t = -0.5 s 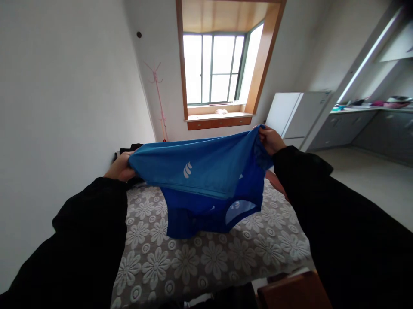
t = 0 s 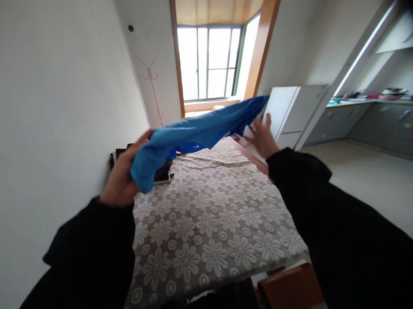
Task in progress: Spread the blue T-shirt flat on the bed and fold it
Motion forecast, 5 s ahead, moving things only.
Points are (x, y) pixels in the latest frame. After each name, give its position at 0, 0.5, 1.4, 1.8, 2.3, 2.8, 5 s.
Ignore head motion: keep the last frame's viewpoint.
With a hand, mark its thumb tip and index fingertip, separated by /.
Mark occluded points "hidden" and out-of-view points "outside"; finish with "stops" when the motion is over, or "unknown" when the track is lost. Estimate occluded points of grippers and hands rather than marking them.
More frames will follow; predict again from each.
blue T-shirt: (197, 136) (201, 182) (207, 194) (214, 200) (220, 207) (198, 249) (206, 256)
left hand: (151, 145)/(154, 135) (176, 213)/(175, 201) (201, 242)/(187, 219) unknown
right hand: (250, 126)/(258, 115) (204, 247)/(197, 212) (201, 265)/(198, 263) (194, 268)/(193, 265) (190, 224)/(182, 217) (231, 241)/(242, 237) unknown

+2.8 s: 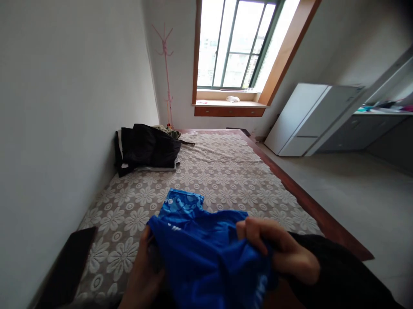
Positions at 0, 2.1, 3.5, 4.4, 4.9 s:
blue T-shirt: (210, 256) (220, 268) (208, 223) (205, 221) (202, 226)
left hand: (175, 254)/(157, 223) (152, 202)/(151, 198) (172, 269)/(179, 252) (166, 232)/(168, 216) unknown

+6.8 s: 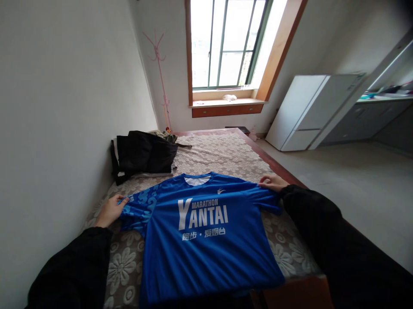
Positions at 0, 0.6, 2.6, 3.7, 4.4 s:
left hand: (128, 199)/(125, 202) (121, 203)/(119, 202) (129, 229)/(127, 234) (133, 238)/(128, 247) (132, 245)/(126, 242)
right hand: (259, 185)/(261, 184) (273, 189)/(272, 187) unknown

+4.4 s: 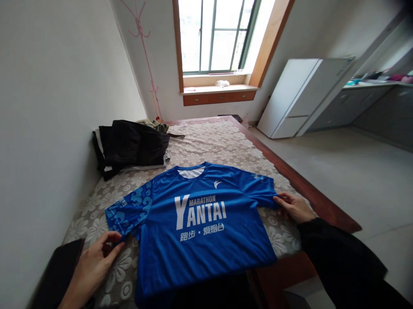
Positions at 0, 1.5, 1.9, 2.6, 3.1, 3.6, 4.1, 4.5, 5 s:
blue T-shirt: (201, 230) (203, 232) (203, 232) (202, 228) (201, 220) (200, 217) stops
left hand: (125, 243)/(119, 240) (171, 199)/(170, 187) (181, 184)/(176, 173) (156, 175)/(155, 175) (153, 169)/(152, 170) (162, 166)/(157, 166) (171, 161)/(169, 168) (171, 159)/(169, 165) (169, 160)/(169, 159)
right hand: (271, 198)/(274, 200) (205, 189)/(206, 173) (204, 180)/(207, 167) (223, 165)/(224, 164) (226, 160)/(227, 161) (214, 159)/(216, 157) (205, 155)/(209, 159) (209, 156)/(207, 154) (212, 157)/(208, 151)

